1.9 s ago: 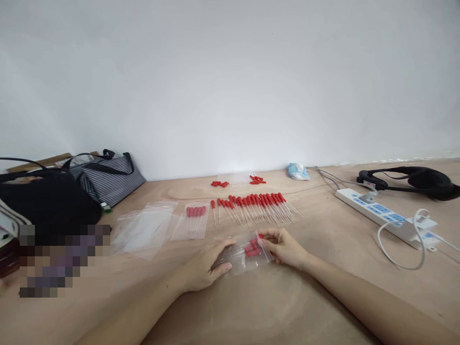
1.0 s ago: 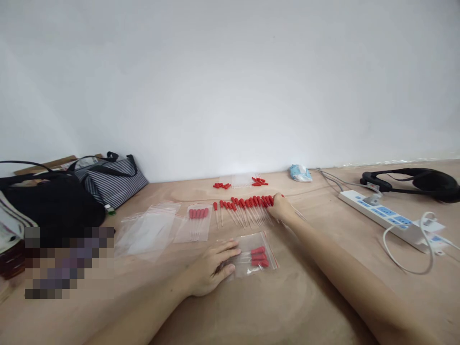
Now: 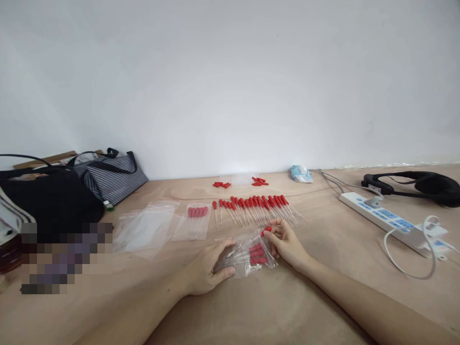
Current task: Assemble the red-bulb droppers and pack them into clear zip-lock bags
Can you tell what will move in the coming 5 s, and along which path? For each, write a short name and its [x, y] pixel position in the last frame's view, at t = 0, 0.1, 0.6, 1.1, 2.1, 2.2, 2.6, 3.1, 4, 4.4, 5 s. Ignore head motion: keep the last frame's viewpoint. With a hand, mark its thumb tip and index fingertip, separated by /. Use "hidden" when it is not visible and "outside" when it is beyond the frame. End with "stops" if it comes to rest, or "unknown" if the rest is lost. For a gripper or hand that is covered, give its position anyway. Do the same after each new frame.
clear zip-lock bag: [249, 255] [249, 254] [249, 254] [249, 255] [247, 254] [246, 253] [246, 253] [245, 252] [215, 248] [191, 219] [190, 220]
red-bulb dropper: [259, 239] [256, 240] [244, 247] [244, 247] hidden hidden hidden hidden hidden hidden hidden
red-bulb dropper: hidden hidden hidden [271, 202] [248, 243] [243, 244] [242, 243] [242, 244] hidden hidden hidden
left hand: [231, 271]/[237, 244] [232, 270]/[237, 244] [232, 269]/[232, 258] [232, 270]/[239, 250] [232, 270]/[239, 246] [233, 269]/[238, 246] [232, 267]/[238, 246] [233, 268]/[239, 246] [228, 234]/[223, 228] [189, 208]/[174, 200] [151, 218]/[148, 221]
right hand: [264, 231]/[269, 229] [260, 235]/[266, 233] [272, 211]/[271, 210] [272, 205]/[271, 192] [259, 240]/[263, 235] [258, 241]/[261, 241] [265, 225]/[257, 241] [261, 234]/[263, 241] [260, 236]/[263, 234] [262, 238]/[264, 235] [264, 236]/[266, 238]

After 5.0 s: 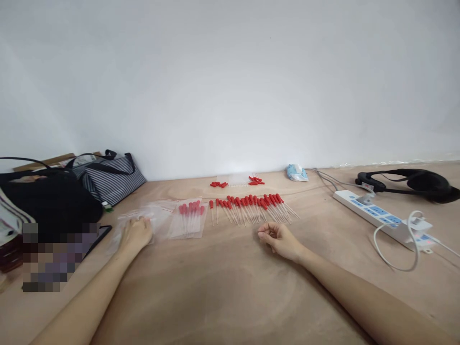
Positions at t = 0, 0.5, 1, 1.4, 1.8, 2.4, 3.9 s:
clear zip-lock bag: [137, 228] [246, 257] [248, 257] [248, 255] [246, 251] stops
red-bulb dropper: hidden hidden [264, 202] [274, 223] [258, 240] [252, 248] [243, 251]
left hand: [148, 218]/[146, 221] [238, 271]/[243, 249] [232, 271]/[240, 247] [232, 271]/[238, 245] [233, 269]/[236, 237] [234, 270]/[236, 240] [229, 266]/[236, 250]
right hand: [258, 234]/[260, 235] [258, 207]/[258, 203] [265, 204]/[265, 196] [271, 221]/[282, 202] [264, 232]/[267, 228] [262, 248]/[264, 237] [273, 220]/[283, 205]

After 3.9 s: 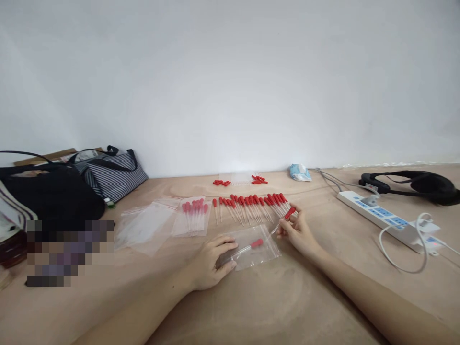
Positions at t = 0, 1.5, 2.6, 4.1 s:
red-bulb dropper: [282, 221] [249, 248] hidden hidden
red-bulb dropper: hidden [271, 204] [250, 244] hidden
left hand: [235, 264]/[241, 248] [236, 267]/[241, 248] [235, 267]/[239, 237] [236, 268]/[247, 258]
right hand: [279, 219]/[288, 204] [263, 206]/[263, 201] [261, 236]/[258, 243] [258, 206]/[258, 201]

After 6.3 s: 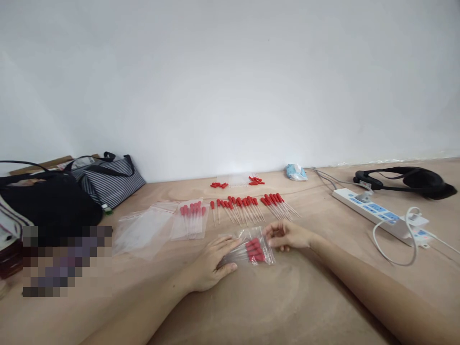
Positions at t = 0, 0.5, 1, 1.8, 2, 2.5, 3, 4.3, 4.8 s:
clear zip-lock bag: [247, 249] [248, 249] [249, 250] [246, 251] [246, 250] [246, 249] [243, 252] [188, 219] [188, 219]
clear zip-lock bag: hidden hidden hidden hidden hidden hidden [140, 232] [140, 230] [165, 222]
red-bulb dropper: hidden [259, 206] [278, 216] [256, 236] [251, 239] [243, 243] [240, 242] hidden hidden
left hand: [235, 267]/[242, 242] [230, 262]/[242, 249] [233, 270]/[242, 249] [233, 269]/[241, 240] [233, 268]/[239, 240] [234, 269]/[240, 243] [236, 258]/[240, 239] [155, 224]/[152, 230] [160, 207]/[165, 208]
right hand: [265, 247]/[261, 239] [258, 210]/[256, 208] [274, 214]/[280, 196] [260, 231]/[260, 233] [260, 228]/[255, 235] [252, 235]/[253, 240] [253, 236]/[255, 237] [256, 234]/[258, 229] [266, 221]/[263, 220]

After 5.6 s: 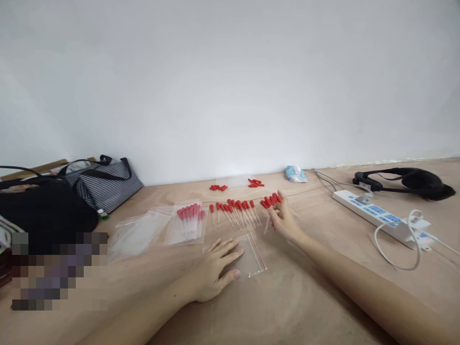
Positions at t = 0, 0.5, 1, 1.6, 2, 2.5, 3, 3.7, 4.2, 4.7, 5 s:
clear zip-lock bag: [241, 258] [246, 257] [240, 256] [242, 254] [248, 249] [248, 255] stops
red-bulb dropper: [270, 217] [272, 223] [253, 249] [254, 254] [254, 253] [254, 267] stops
red-bulb dropper: hidden hidden hidden hidden hidden hidden [252, 207] [278, 229] [278, 229] [255, 253] [248, 256]
left hand: [238, 273]/[246, 252] [244, 272]/[249, 250] [242, 271]/[248, 243] [240, 270]/[246, 250] [234, 267]/[242, 258] [234, 273]/[232, 271] [234, 277]/[240, 265] [236, 281]/[245, 258] [237, 280]/[244, 252] [237, 280]/[243, 249] [237, 279]/[245, 256]
right hand: [269, 209]/[275, 192] [269, 219]/[281, 209] [262, 239]/[268, 235] [267, 257]/[269, 246] [271, 251]/[266, 247] [262, 219]/[263, 220] [249, 206]/[247, 202] [283, 217]/[287, 215] [281, 222]/[287, 221] [264, 251]/[261, 255] [267, 241]/[270, 247]

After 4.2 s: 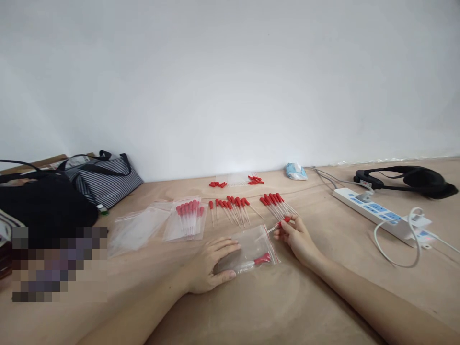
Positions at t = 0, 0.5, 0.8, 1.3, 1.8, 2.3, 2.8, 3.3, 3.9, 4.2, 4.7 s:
red-bulb dropper: [277, 226] [253, 249] [246, 252] [248, 254] [248, 254] hidden hidden hidden hidden hidden hidden
red-bulb dropper: hidden hidden hidden [271, 201] [283, 216] [257, 237] [247, 250] [247, 250] hidden hidden hidden
red-bulb dropper: hidden hidden hidden hidden hidden hidden hidden [260, 202] [270, 228] [260, 238] [246, 246]
right hand: [280, 219]/[286, 218] [262, 247]/[259, 252] [265, 238]/[268, 243] [268, 202]/[270, 199] [281, 207]/[287, 196] [262, 234]/[266, 236] [265, 219]/[267, 222] [261, 207]/[260, 197] [271, 222]/[277, 216] [267, 231]/[270, 226] [263, 223]/[268, 234]

